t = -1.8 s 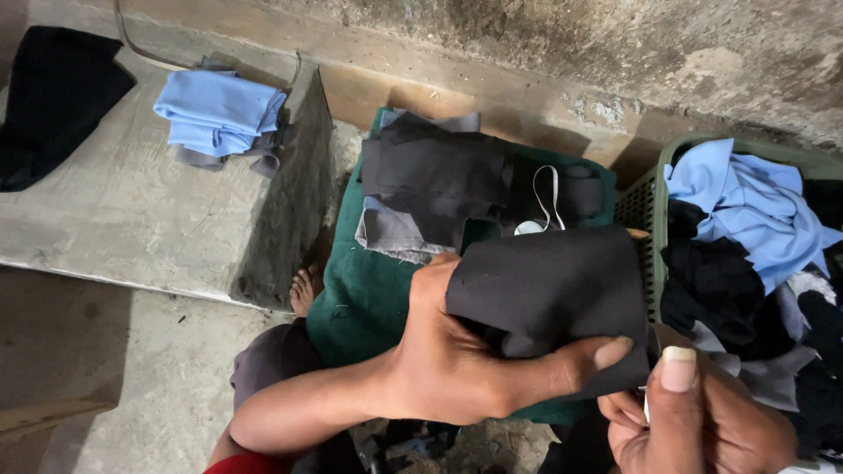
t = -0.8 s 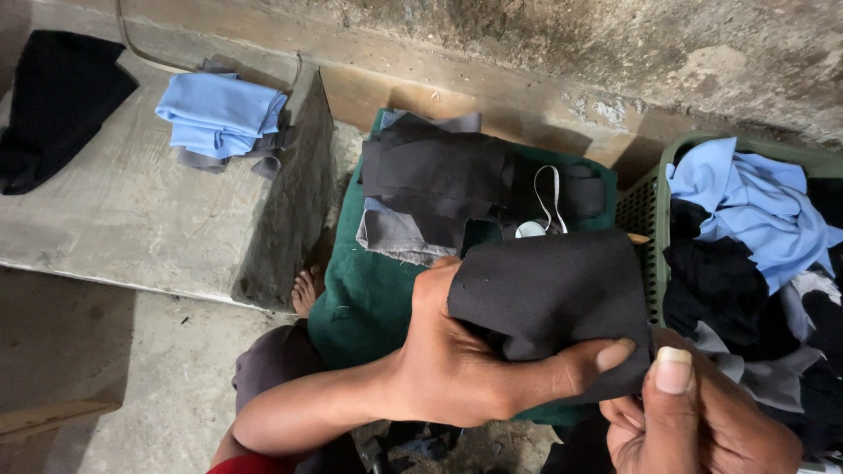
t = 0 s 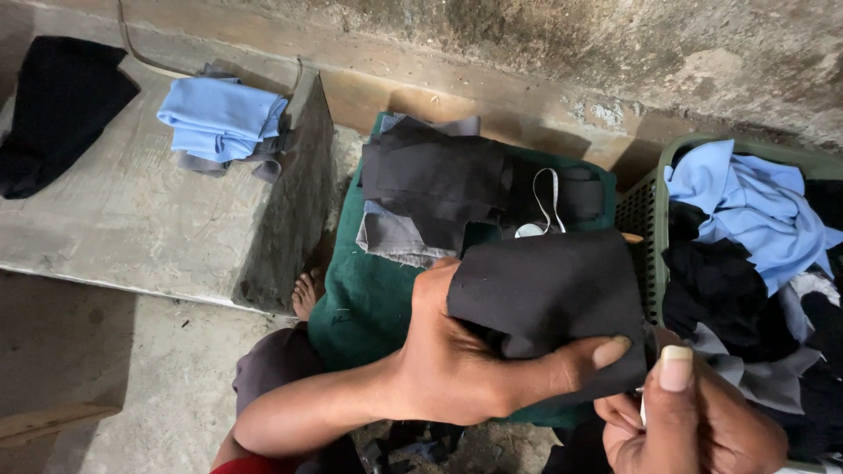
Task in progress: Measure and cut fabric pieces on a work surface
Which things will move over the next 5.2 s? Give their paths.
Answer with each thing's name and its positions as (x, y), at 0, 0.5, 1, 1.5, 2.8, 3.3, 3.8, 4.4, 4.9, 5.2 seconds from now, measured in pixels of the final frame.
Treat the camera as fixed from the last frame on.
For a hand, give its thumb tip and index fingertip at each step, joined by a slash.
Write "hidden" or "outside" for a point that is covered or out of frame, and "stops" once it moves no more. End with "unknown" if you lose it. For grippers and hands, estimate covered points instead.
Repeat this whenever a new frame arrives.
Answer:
dark gray fabric piece: (560, 300) (567, 303) (567, 304) (570, 306) (575, 312) (581, 314) (582, 315) (556, 292) (536, 266) (536, 256)
small thread snips: (649, 362) (650, 353) (650, 353) (651, 355) (657, 358) (660, 346) (663, 345) (671, 364) (664, 362) (654, 360)
left hand: (613, 353)/(606, 261) (619, 360)/(615, 261) (618, 363)/(617, 262) (621, 362)/(620, 270) (624, 365)/(601, 322) (628, 371)/(604, 323) (628, 372)/(619, 307) (607, 341)/(616, 242) (567, 293)/(571, 249) (552, 263)/(555, 211)
right hand: (654, 360)/(635, 435) (656, 345)/(628, 419) (651, 354)/(617, 379) (658, 354)/(625, 414) (664, 348)/(642, 440) (666, 349)/(629, 422) (668, 343)/(627, 419) (628, 340)/(632, 307) (613, 326)/(618, 345) (602, 333)/(608, 343)

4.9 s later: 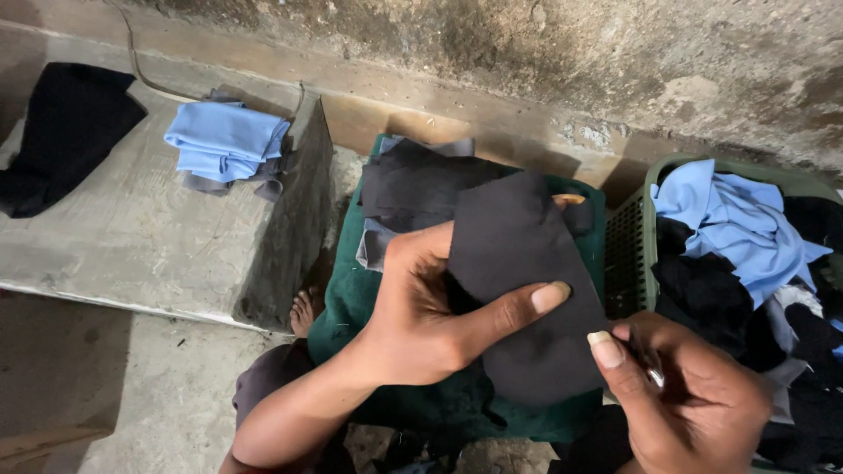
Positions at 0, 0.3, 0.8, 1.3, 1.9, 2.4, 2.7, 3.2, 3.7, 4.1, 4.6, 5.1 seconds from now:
dark gray fabric piece: (527, 274) (526, 265) (568, 314) (582, 328) (595, 336) (528, 283) (518, 287) (532, 288) (548, 301) (554, 303) (528, 279) (472, 240)
small thread snips: (647, 362) (639, 360) (686, 349) (709, 345) (734, 330) (631, 359) (650, 352) (693, 361) (710, 367) (726, 371) (749, 369) (727, 341)
left hand: (554, 295)/(557, 256) (540, 268)/(542, 222) (595, 335)/(624, 268) (604, 382)/(635, 297) (578, 400)/(557, 363) (564, 300)/(527, 316) (528, 243)/(502, 265) (501, 223)/(487, 266) (509, 231)/(514, 246) (504, 226)/(503, 248) (456, 187)/(448, 222) (419, 156)/(379, 215)
right hand: (600, 329)/(606, 348) (590, 337)/(596, 346) (628, 334)/(620, 336) (647, 307)/(632, 318) (678, 294)/(667, 317) (562, 354)/(573, 334) (579, 341)/(624, 380) (620, 347)/(697, 393) (641, 346)/(681, 383) (652, 356)/(655, 362) (669, 359)/(684, 344) (660, 328)/(655, 338)

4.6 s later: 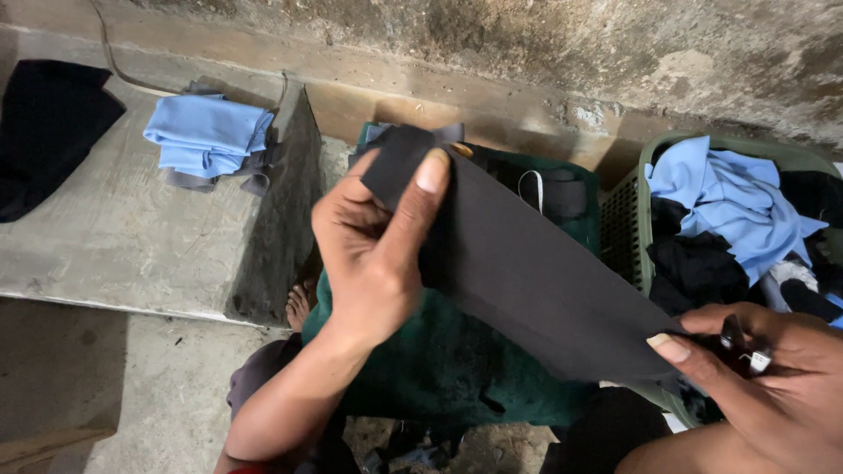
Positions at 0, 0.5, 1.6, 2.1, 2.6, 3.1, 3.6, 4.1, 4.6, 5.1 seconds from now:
dark gray fabric piece: (516, 263) (452, 225) (410, 391) (408, 341) (417, 179) (428, 185) (423, 190) stops
small thread snips: (744, 346) (722, 319) (485, 385) (553, 344) (514, 145) (529, 212) (538, 306) (571, 327) (565, 323) (565, 323)
dark gray fabric piece: hidden hidden hidden hidden hidden hidden hidden hidden (841, 333) (837, 315)
left hand: (434, 170)/(429, 207) (394, 138)/(356, 203) (427, 350)/(425, 391) (313, 301)/(308, 355) (340, 138)/(345, 145) (429, 204)/(416, 174) (461, 251)/(436, 177) (502, 252)/(505, 210) (660, 321)/(657, 299) (689, 303)/(683, 298)
right hand: (663, 339)/(679, 323) (654, 308)/(649, 319) (426, 389)/(435, 380) (499, 343)/(507, 343) (482, 148)/(485, 149) (508, 216)/(519, 224) (531, 307)/(546, 295) (598, 320)/(609, 318) (774, 340)/(825, 343) (820, 310)/(819, 306)

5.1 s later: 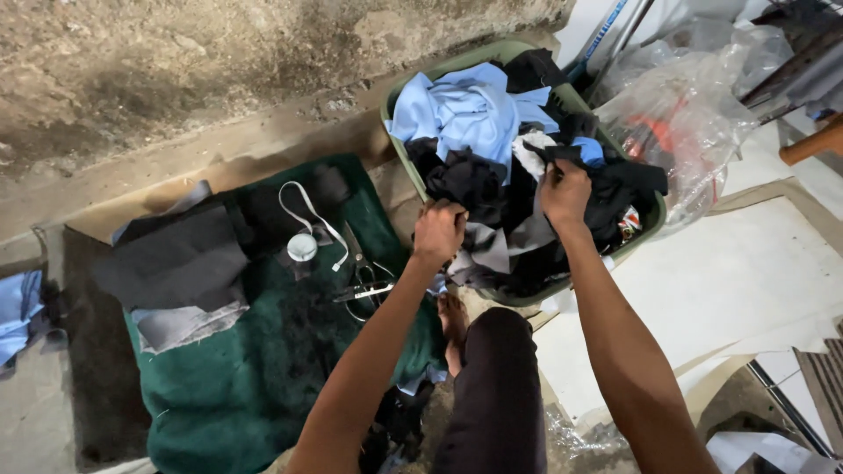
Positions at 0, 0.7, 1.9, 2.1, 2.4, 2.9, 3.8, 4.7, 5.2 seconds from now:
dark gray fabric piece: (564, 161) (537, 175) (344, 354) (258, 414) (173, 439) outside outside outside (89, 390)
left hand: (465, 215)/(463, 214) (520, 182)/(520, 204) (361, 453)/(303, 343) outside/(144, 392) outside outside outside outside (34, 385)/(51, 418)
right hand: (552, 164)/(553, 160) (574, 158)/(569, 164) (382, 217)/(410, 255) (284, 264)/(355, 324) (202, 340)/(234, 358) (193, 447)/(184, 428) (208, 426)/(221, 387) (161, 441)/(179, 448) (200, 400)/(203, 378)

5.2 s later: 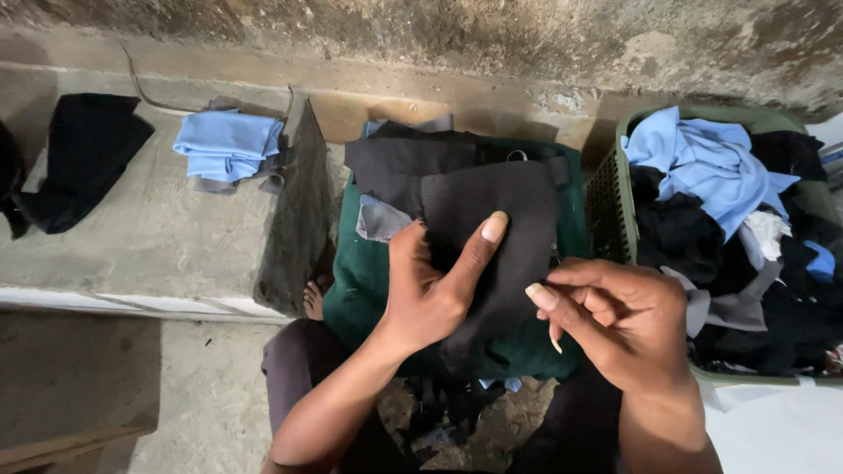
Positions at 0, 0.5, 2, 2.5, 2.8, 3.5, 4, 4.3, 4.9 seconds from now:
dark gray fabric piece: (498, 244) (489, 215) (508, 221) (502, 217) (506, 217) (514, 220) stops
left hand: (499, 218)/(484, 251) (490, 206)/(423, 165) (535, 257)/(502, 176) (533, 253)/(491, 170) (533, 260)/(493, 168) (537, 269)/(503, 174) (535, 263)/(504, 192) (538, 264)/(505, 186) (536, 263)/(501, 180)
right hand: (538, 299)/(545, 282) (523, 281)/(535, 265) (564, 242)/(558, 244) (577, 238)/(569, 236) (567, 252)/(559, 241) (567, 262)/(566, 250) (564, 267)/(564, 249) (562, 267)/(564, 252) (571, 258)/(566, 254)

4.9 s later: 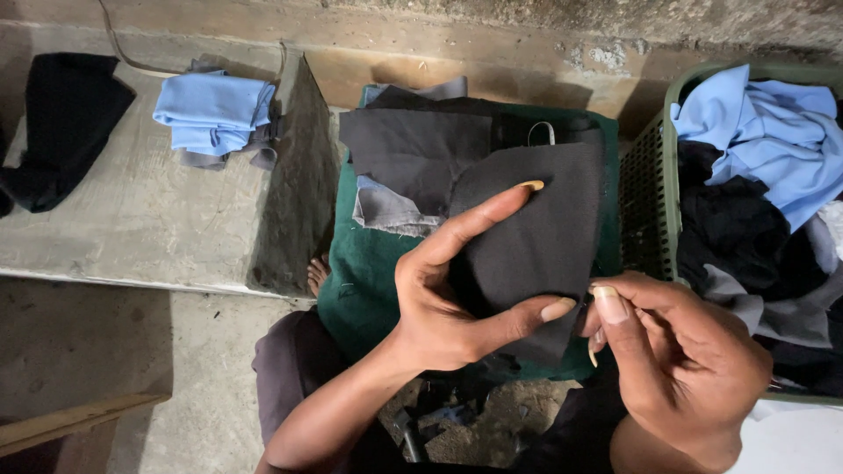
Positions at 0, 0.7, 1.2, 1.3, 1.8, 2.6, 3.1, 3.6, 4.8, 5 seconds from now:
dark gray fabric piece: (531, 245) (529, 242) (531, 246) (531, 245) (537, 247) (547, 250) (557, 255) (566, 256) (506, 223) (512, 227)
left hand: (560, 310)/(518, 194) (565, 302)/(515, 190) (568, 298)/(518, 190) (568, 299)/(519, 189) (568, 300)/(521, 187) (579, 307)/(545, 194) (582, 311)/(555, 199) (580, 310)/(560, 201) (547, 287)/(478, 152) (556, 295)/(493, 157)
right hand: (605, 294)/(600, 284) (598, 283)/(602, 265) (599, 273)/(602, 290) (603, 272)/(601, 284) (641, 260)/(638, 269) (677, 236)/(658, 236) (663, 229)/(647, 243) (716, 218)/(695, 234) (599, 271)/(583, 258) (576, 269)/(578, 277)

